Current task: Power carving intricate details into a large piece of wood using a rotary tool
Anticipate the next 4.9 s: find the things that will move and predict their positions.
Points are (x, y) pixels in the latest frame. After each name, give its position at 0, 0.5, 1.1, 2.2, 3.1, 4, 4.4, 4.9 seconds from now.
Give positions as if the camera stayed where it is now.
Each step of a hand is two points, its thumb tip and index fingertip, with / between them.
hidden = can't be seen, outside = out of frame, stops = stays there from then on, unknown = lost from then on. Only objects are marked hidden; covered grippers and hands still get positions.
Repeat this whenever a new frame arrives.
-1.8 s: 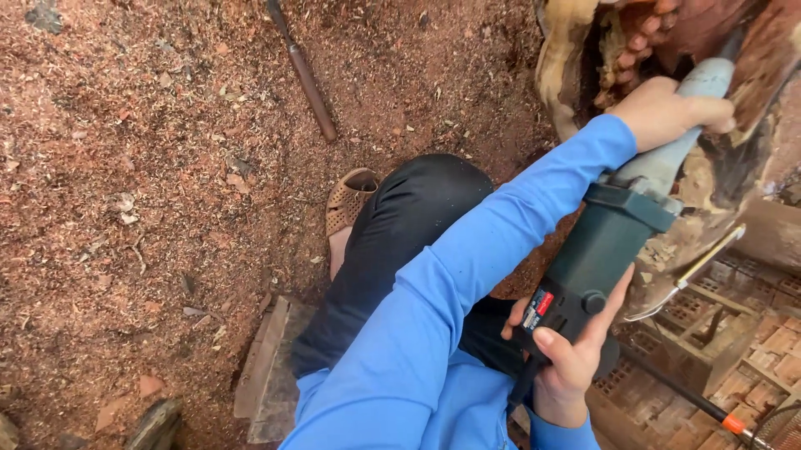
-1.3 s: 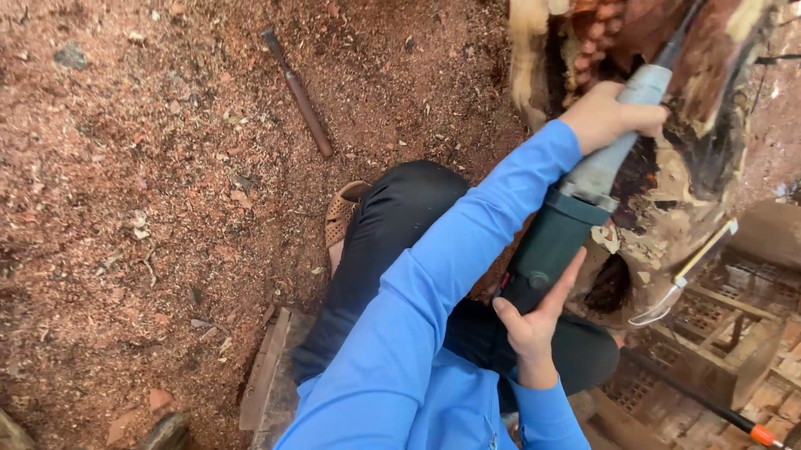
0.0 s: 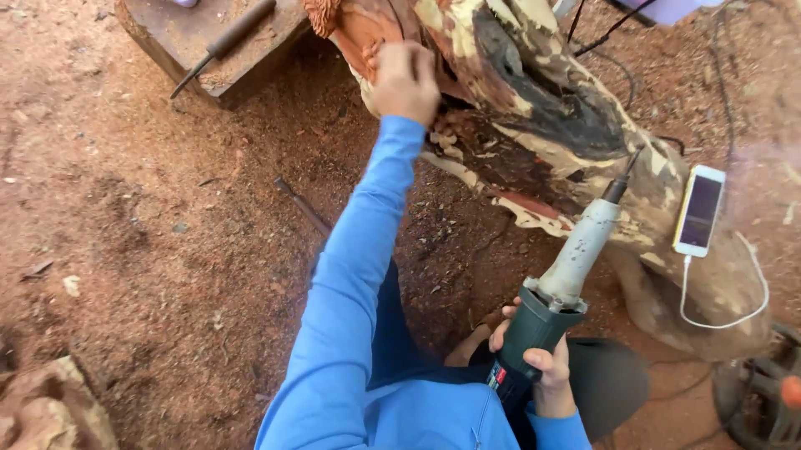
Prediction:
green and silver rotary die grinder: (551, 307) (522, 311) (532, 266) (543, 201) (558, 315) (559, 285) (570, 323) (532, 269)
left hand: (419, 53)/(416, 52) (435, 258)/(417, 236) (541, 183)/(568, 184) (571, 123)/(586, 135) (588, 240)/(606, 218) (572, 200)/(592, 205) (577, 243)/(580, 245) (552, 205)/(547, 206)
right hand: (530, 354)/(519, 296) (525, 380)/(493, 317) (522, 379)/(561, 293) (491, 287)/(536, 211) (530, 398)/(568, 326) (538, 391)/(583, 313) (563, 422)/(603, 348) (515, 346)/(557, 290)

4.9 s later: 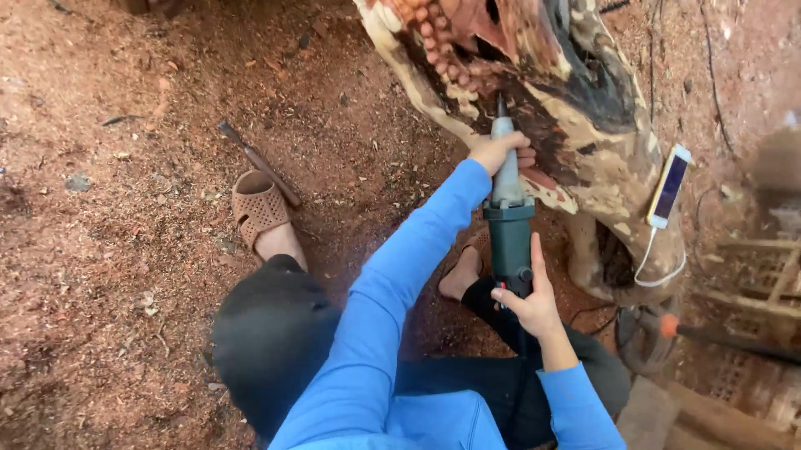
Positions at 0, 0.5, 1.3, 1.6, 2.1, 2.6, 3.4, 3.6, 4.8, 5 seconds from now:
green and silver rotary die grinder: (508, 211) (497, 213) (496, 213) (491, 214) (487, 205) (492, 202) (487, 207) (506, 211) (514, 226) (508, 228)
left hand: (533, 142)/(522, 143) (527, 150)/(519, 150) (534, 153)/(526, 156) (532, 154)/(525, 155) (521, 146)/(517, 147) (529, 141)/(523, 146) (518, 151)/(509, 150) (519, 147)/(516, 150) (490, 163)/(489, 162) (481, 168)/(489, 170)
right hand: (493, 290)/(537, 234) (467, 276)/(517, 233) (459, 279)/(513, 235) (441, 277)/(503, 238) (447, 259)/(502, 224) (454, 261)/(509, 220) (447, 272)/(500, 229) (482, 283)/(528, 226) (544, 307)/(544, 243) (546, 311)/(540, 245)

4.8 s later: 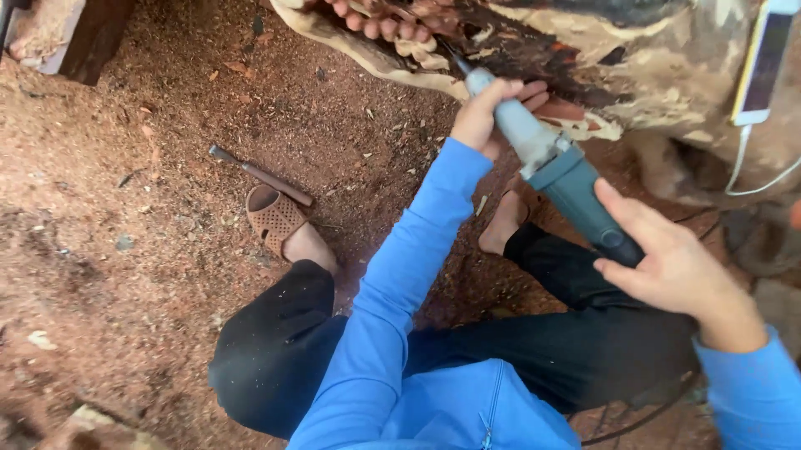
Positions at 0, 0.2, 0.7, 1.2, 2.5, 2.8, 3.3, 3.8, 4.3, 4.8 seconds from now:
green and silver rotary die grinder: (557, 169) (550, 172) (557, 174) (551, 177) (547, 187) (548, 190) (546, 191) (548, 196) (547, 198) (537, 199)
left hand: (512, 89)/(515, 84) (500, 99)/(514, 96) (512, 99)/(526, 88) (520, 100)/(523, 87) (532, 112)/(530, 85) (535, 116)/(543, 79) (540, 115)/(554, 83) (545, 117)/(556, 86) (545, 124)/(555, 89) (537, 124)/(541, 105)
right hand: (610, 270)/(600, 189) (616, 270)/(597, 188) (614, 272)/(606, 195) (595, 276)/(596, 198) (568, 288)/(583, 213) (566, 292)/(584, 218) (555, 292)/(581, 222) (547, 296)/(582, 226) (545, 295)/(579, 227) (540, 293)/(571, 227)

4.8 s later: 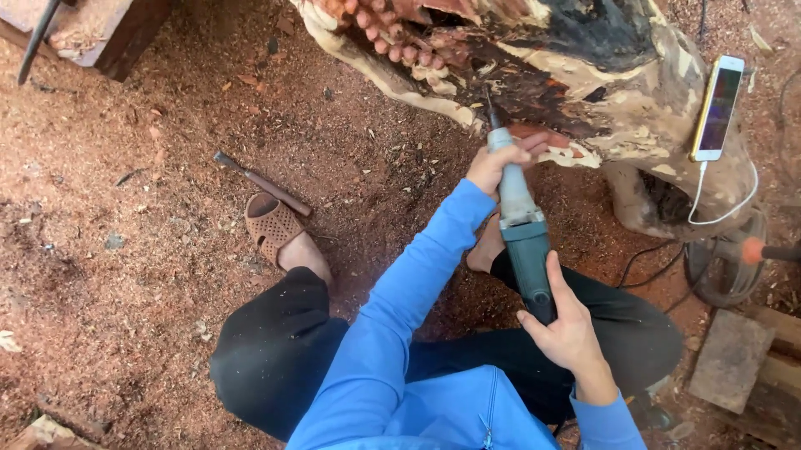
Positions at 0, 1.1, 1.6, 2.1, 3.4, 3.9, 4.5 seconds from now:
green and silver rotary die grinder: (523, 229) (527, 233) (528, 229) (514, 232) (493, 201) (478, 199) (475, 195)
left hand: (524, 160)/(528, 144) (531, 163)/(542, 143) (542, 156)/(539, 139) (519, 160)/(511, 162) (522, 128)/(504, 105) (491, 127)/(489, 125) (488, 127)/(487, 124)
right hand: (524, 318)/(554, 257) (522, 325)/(557, 262) (514, 316)/(555, 257) (508, 314)/(539, 252) (472, 278)/(517, 226) (468, 274)/(495, 218) (468, 270)/(494, 213)

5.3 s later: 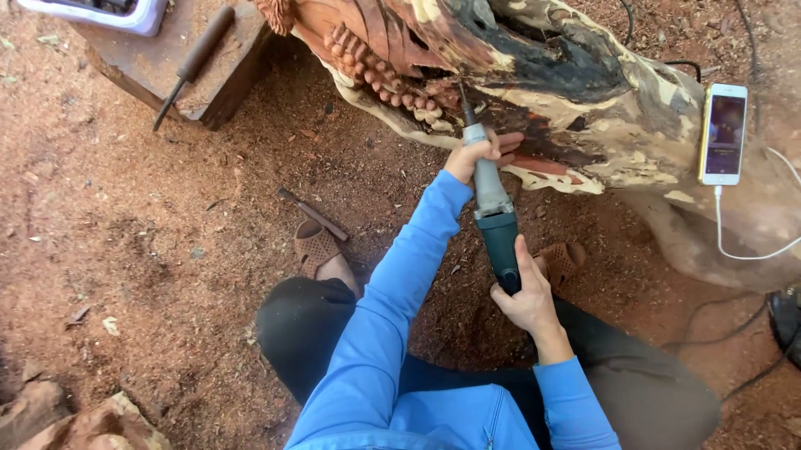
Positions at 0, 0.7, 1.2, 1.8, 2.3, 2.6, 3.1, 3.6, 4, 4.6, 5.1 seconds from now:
green and silver rotary die grinder: (496, 217) (479, 218) (460, 209) (460, 214) (456, 215) (458, 216) (467, 214) (462, 214) (478, 215) (521, 184) (509, 178)
left hand: (503, 153)/(502, 151) (509, 147)/(492, 141) (488, 145)/(469, 135) (481, 149)/(466, 142) (478, 152)/(457, 146) (479, 152)/(458, 143) (490, 151)/(462, 138) (488, 147)/(465, 138) (501, 144)/(478, 136) (516, 95)/(521, 108) (509, 83)/(522, 97)
right hand: (497, 288)/(520, 237) (460, 300)/(472, 253) (432, 282)/(454, 252) (438, 278)/(460, 251) (438, 278)/(461, 249) (441, 278)/(463, 251) (444, 278)/(469, 253) (448, 280)/(471, 254) (459, 287)/(483, 258) (539, 308)/(557, 217) (513, 295)/(542, 211)

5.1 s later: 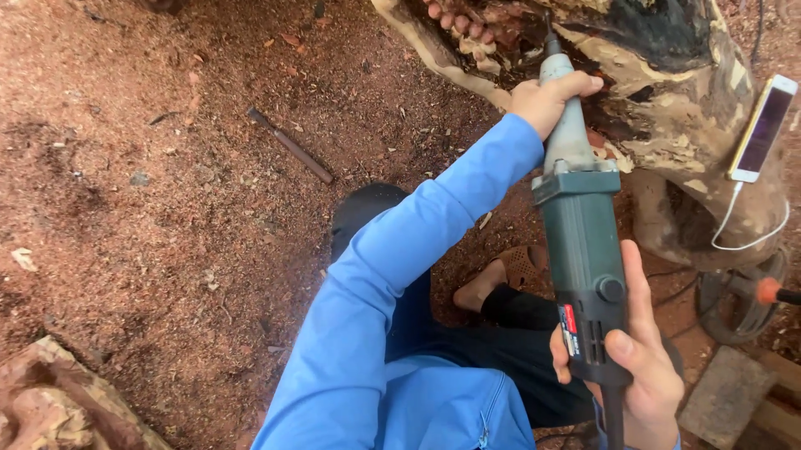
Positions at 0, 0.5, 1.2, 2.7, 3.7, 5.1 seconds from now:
green and silver rotary die grinder: (576, 191) (558, 181) (581, 163) (601, 157) (647, 148) (521, 166)
left hand: (588, 82)/(578, 98) (562, 73)/(565, 74) (583, 71)/(574, 92) (587, 65)/(578, 86) (615, 52)/(609, 84) (537, 65)/(542, 79)
right hand: (613, 338)/(623, 241) (596, 350)/(607, 240) (627, 313)/(618, 221) (668, 326)/(644, 236) (767, 317)/(742, 200) (509, 299)/(552, 224)

